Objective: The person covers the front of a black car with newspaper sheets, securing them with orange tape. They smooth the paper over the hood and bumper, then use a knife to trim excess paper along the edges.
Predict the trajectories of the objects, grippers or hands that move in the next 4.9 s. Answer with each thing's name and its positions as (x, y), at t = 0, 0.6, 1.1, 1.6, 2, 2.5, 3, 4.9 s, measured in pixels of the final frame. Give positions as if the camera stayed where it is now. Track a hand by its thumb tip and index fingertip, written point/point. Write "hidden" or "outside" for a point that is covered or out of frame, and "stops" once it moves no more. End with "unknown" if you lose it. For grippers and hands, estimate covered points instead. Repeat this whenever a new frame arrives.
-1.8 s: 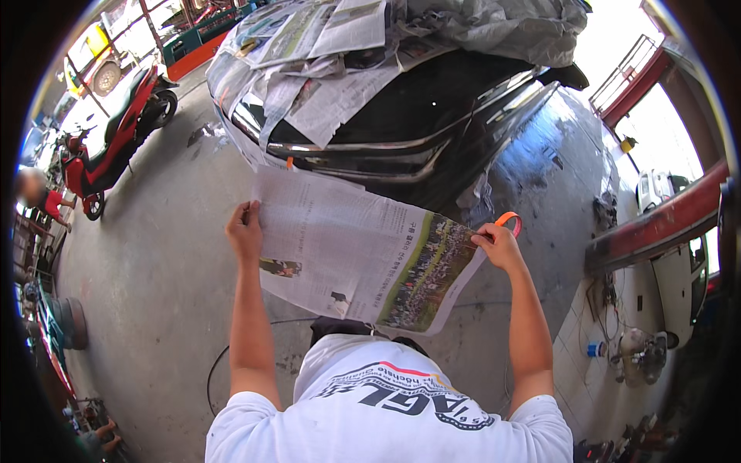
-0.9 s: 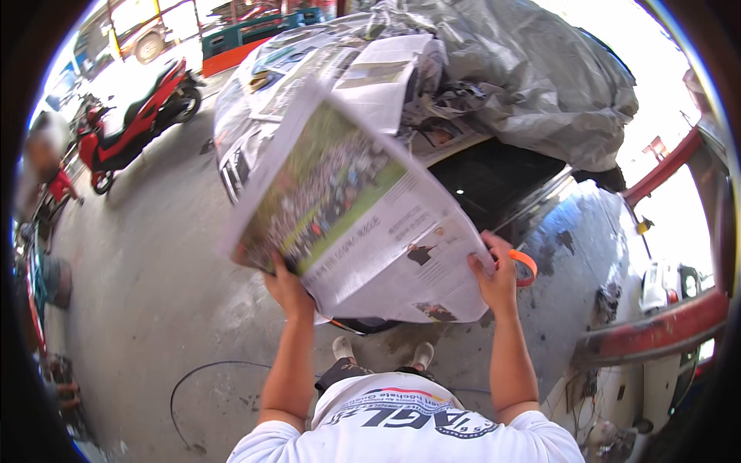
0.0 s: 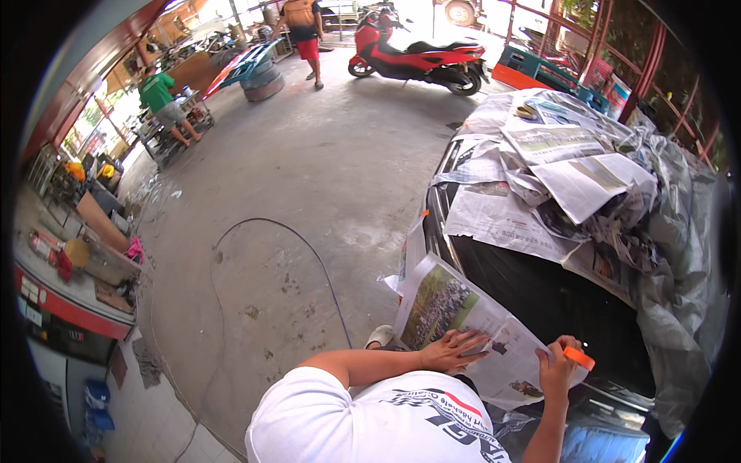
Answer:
newspaper sheet with green crowd photo: (477, 330) (484, 331) (490, 320) (528, 308) (528, 308) (528, 308) (525, 311) (490, 383)
orange tape roll: (578, 358) (602, 354) (583, 327) (503, 321) (512, 344) (607, 376) (603, 365) (597, 437)
long orange tape strip: hidden hidden hidden hidden (477, 291) (529, 309) (530, 307) (524, 310)
left hand: (463, 370)/(486, 354) (491, 334)/(505, 305) (459, 261)/(459, 238) (499, 320)/(507, 300) (446, 250)/(445, 254) (455, 243)/(451, 251) (460, 249)/(447, 251) (585, 386)/(587, 381)
right hand: (540, 354)/(551, 352) (566, 350)/(576, 349) (565, 330)/(590, 302) (495, 332)/(519, 290) (504, 359)/(513, 323) (601, 372)/(604, 373) (596, 361)/(602, 365) (589, 433)/(590, 434)

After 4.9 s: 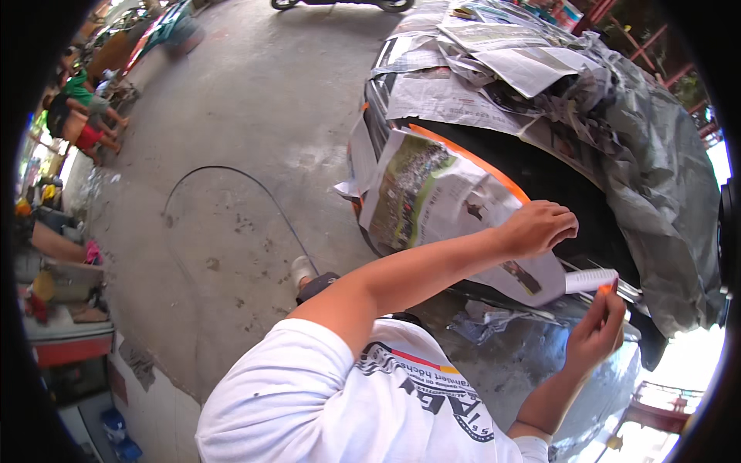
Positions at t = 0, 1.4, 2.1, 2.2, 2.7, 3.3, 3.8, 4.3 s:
newspaper sheet with green crowd photo: (457, 218) (203, 224) (310, 197) (316, 207) stops
orange tape roll: (606, 292) (292, 155) (325, 107) (331, 118) (331, 140) (331, 134) (330, 135) (325, 139)
long orange tape strip: (475, 160) (248, 205) (314, 167) (324, 178) (327, 196) (330, 193) (327, 190) (320, 185)
left hand: (569, 239)/(570, 234) (279, 210)/(274, 187) (326, 173)/(328, 172) (336, 176)/(337, 176) (355, 210)/(357, 217) (358, 207)/(359, 217) (356, 204)/(354, 210) (345, 193)/(352, 190)
right hand: (594, 288)/(596, 290) (288, 200)/(294, 185) (333, 124)/(332, 118) (335, 130)/(334, 125) (338, 158)/(335, 156) (338, 156)/(341, 150) (336, 155)/(338, 150) (330, 158)/(332, 154)

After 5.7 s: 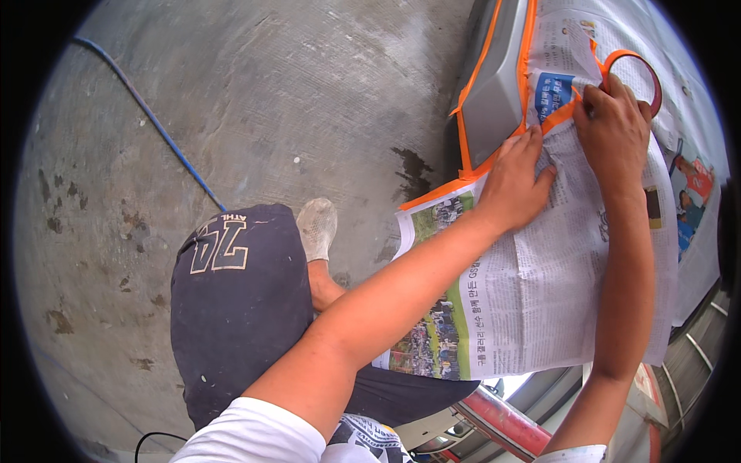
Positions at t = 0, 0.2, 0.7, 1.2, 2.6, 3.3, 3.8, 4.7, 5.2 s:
newspaper sheet with green crowd photo: (521, 266) (528, 264) (548, 288) (537, 247) (536, 290) (515, 276) (522, 268) (559, 275) (559, 275)
orange tape roll: (632, 83) (669, 105) (534, 387) (544, 337) (526, 334) (491, 307) (494, 304) (491, 341) (491, 352)
long orange tape strip: (496, 160) (503, 159) (492, 139) (443, 205) stops
short orange tape piece: hidden hidden hidden hidden (543, 342) hidden hidden (563, 334) (563, 334)
left hand: (554, 169)/(534, 125) (584, 169)/(549, 120) (549, 171)/(516, 138) (540, 288)/(543, 278) (543, 327)/(551, 327) (532, 323)/(544, 326) (551, 305)/(554, 313) (496, 332)/(505, 331) (589, 297)/(601, 304)
right hand: (586, 101)/(590, 91) (613, 102)/(622, 87) (501, 376)/(520, 357) (545, 299)/(547, 307) (520, 333)/(529, 327) (491, 301)/(502, 301) (495, 298)/(505, 299) (473, 350)/(514, 330) (481, 358)/(490, 351)

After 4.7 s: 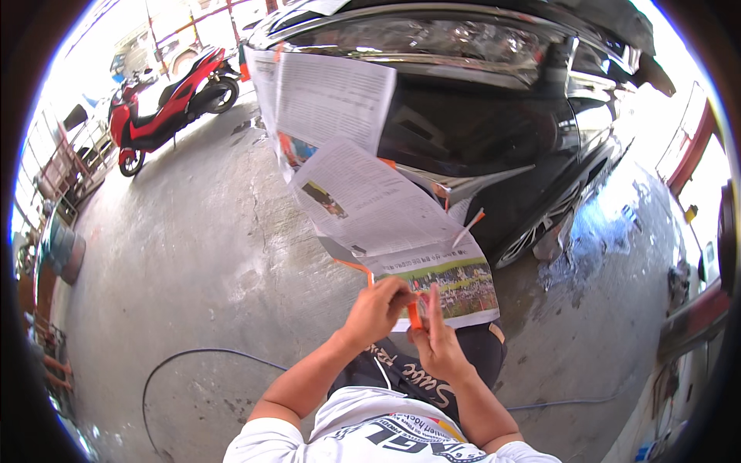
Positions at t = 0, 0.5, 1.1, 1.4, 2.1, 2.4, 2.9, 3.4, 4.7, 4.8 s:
newspaper sheet with green crowd photo: (394, 231) (394, 231) (394, 231) (394, 231) (394, 231) (394, 231) (394, 231) (394, 231) (421, 218) (412, 218)
orange tape roll: (416, 313) (402, 320) (418, 359) (415, 357) (405, 329) (417, 295) (429, 348) (432, 354) (443, 353) (446, 356)
short orange tape piece: hidden (350, 229) (370, 96) stops
short orange tape piece: hidden hidden hidden hidden hidden (399, 292) (374, 147) (389, 125) (395, 130) (395, 130)
left hand: (411, 304)/(408, 298) (351, 232)/(342, 227) (366, 110)/(367, 76) (355, 93)/(341, 56) (400, 329)/(398, 318) (392, 279)/(386, 276) (376, 150)/(367, 132) (389, 114)/(386, 71) (382, 274)/(399, 260) (384, 273)/(403, 263)
right hand: (419, 330)/(435, 285) (387, 330)/(380, 322) (417, 351)/(411, 348) (410, 356)/(405, 351) (405, 338)/(419, 298) (406, 302)/(406, 299) (425, 341)/(418, 345) (426, 351)/(421, 353) (437, 362)/(440, 328) (440, 366)/(448, 330)

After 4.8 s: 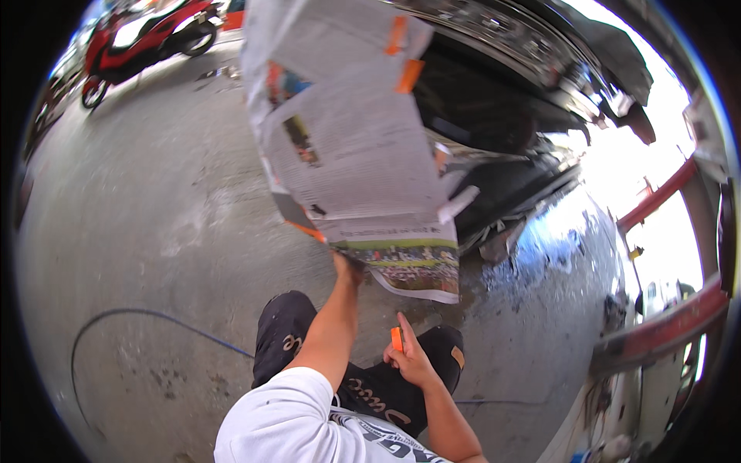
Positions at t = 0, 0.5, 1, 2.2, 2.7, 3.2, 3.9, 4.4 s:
newspaper sheet with green crowd photo: (370, 191) (354, 195) stops
orange tape roll: (397, 340) (394, 320) (381, 338) (368, 346) (329, 283) (270, 288) (497, 14) outside
left hand: (332, 243)/(352, 236) (376, 316)/(377, 307) (445, 264)/(448, 258) (326, 310)/(328, 305) (333, 237)/(329, 244) (327, 282)/(326, 287) (125, 323)/(125, 317) (203, 48)/(204, 53)
right hand: (391, 350)/(401, 312) (378, 329)/(397, 292) (358, 338)/(358, 334) (361, 346)/(371, 316) (332, 291)/(327, 244) (265, 307)/(247, 276) outside/(472, 1) unknown

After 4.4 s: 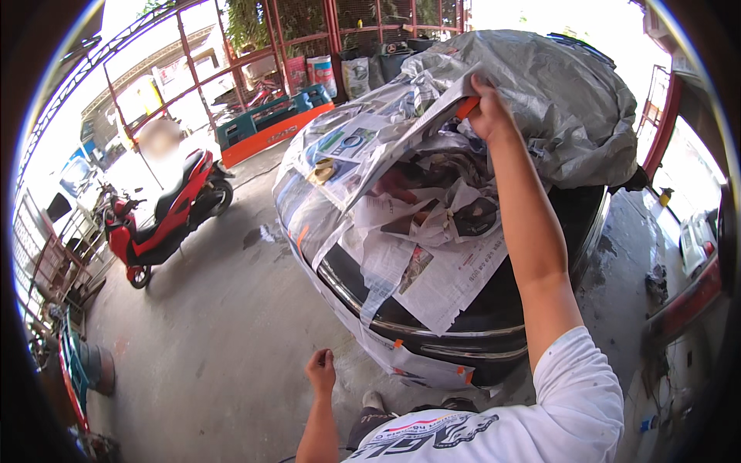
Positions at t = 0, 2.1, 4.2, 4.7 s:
orange tape roll: (468, 108) outside outside hidden
stack of newspapers: (411, 139) outside (182, 437) outside
newspaper sheet with red photo: hidden hidden (163, 388) (172, 433)
left hand: (325, 353)/(327, 353) outside (113, 375)/(101, 368) (177, 404)/(175, 401)
right hand: (473, 81)/(468, 78) outside outside outside

